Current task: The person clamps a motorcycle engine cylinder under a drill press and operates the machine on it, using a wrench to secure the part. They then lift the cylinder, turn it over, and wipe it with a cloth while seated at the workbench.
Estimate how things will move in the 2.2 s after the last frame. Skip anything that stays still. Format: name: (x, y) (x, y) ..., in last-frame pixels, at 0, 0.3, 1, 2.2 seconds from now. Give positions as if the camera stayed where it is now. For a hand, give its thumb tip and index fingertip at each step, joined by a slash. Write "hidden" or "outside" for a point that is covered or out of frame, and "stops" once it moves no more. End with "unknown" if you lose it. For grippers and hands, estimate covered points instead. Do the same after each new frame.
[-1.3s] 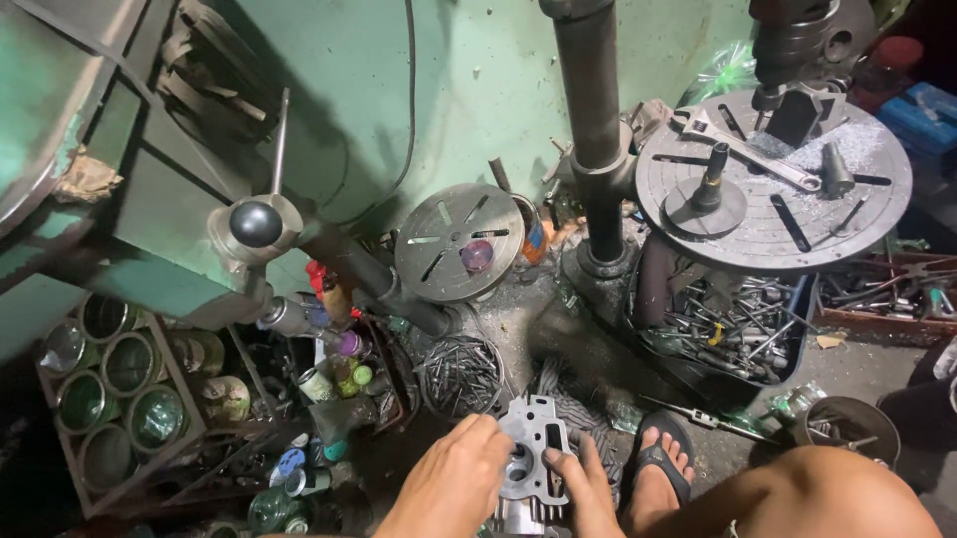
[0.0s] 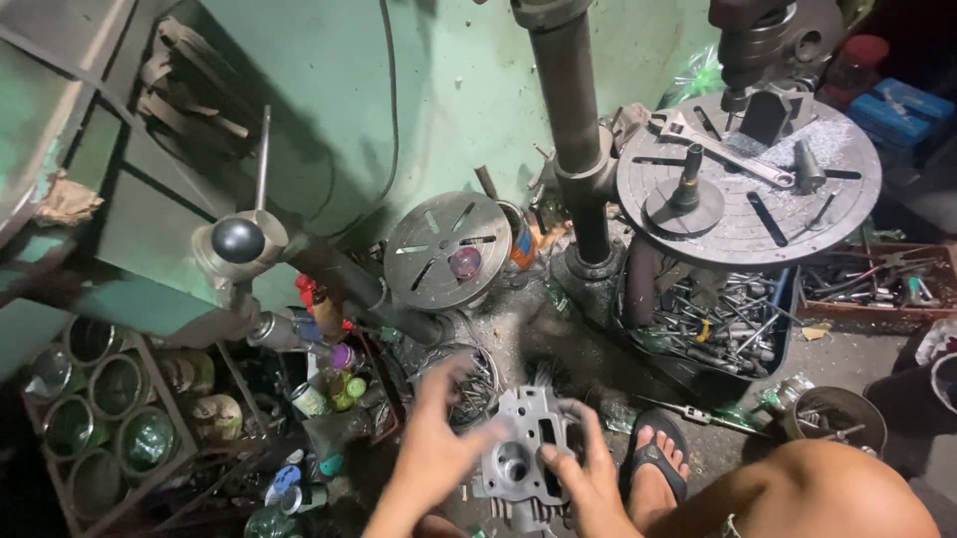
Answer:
silver engine cylinder head: (525, 453) (581, 402) (562, 412) (578, 434)
grey striped cloth: (568, 389) (568, 389) hidden (455, 479)
left hand: (492, 416)/(468, 353) (513, 400)/(511, 393) unknown
right hand: (548, 449)/(561, 404) (621, 412)/(626, 343) (595, 403)/(606, 361) (630, 423)/(600, 363)

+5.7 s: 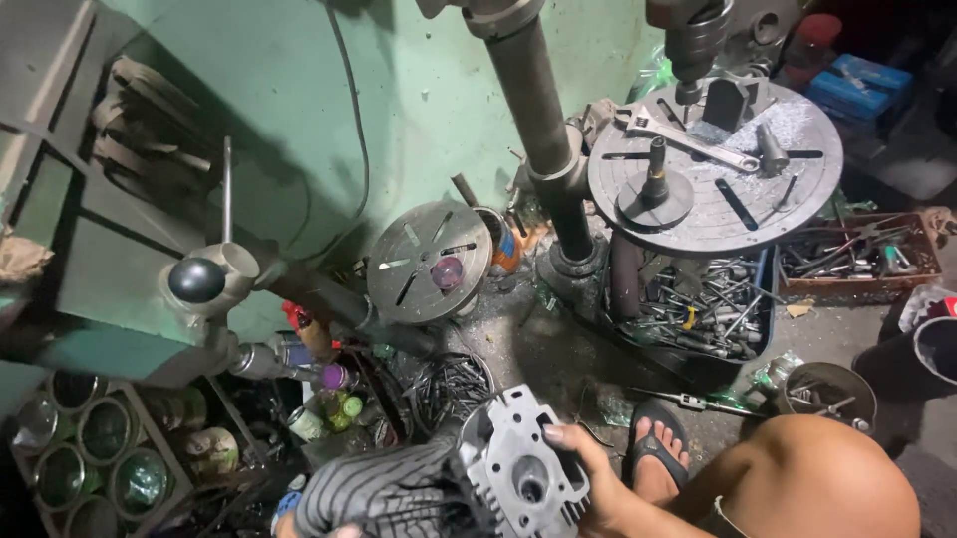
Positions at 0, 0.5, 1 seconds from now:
silver engine cylinder head: (522, 468) (533, 473) (545, 478)

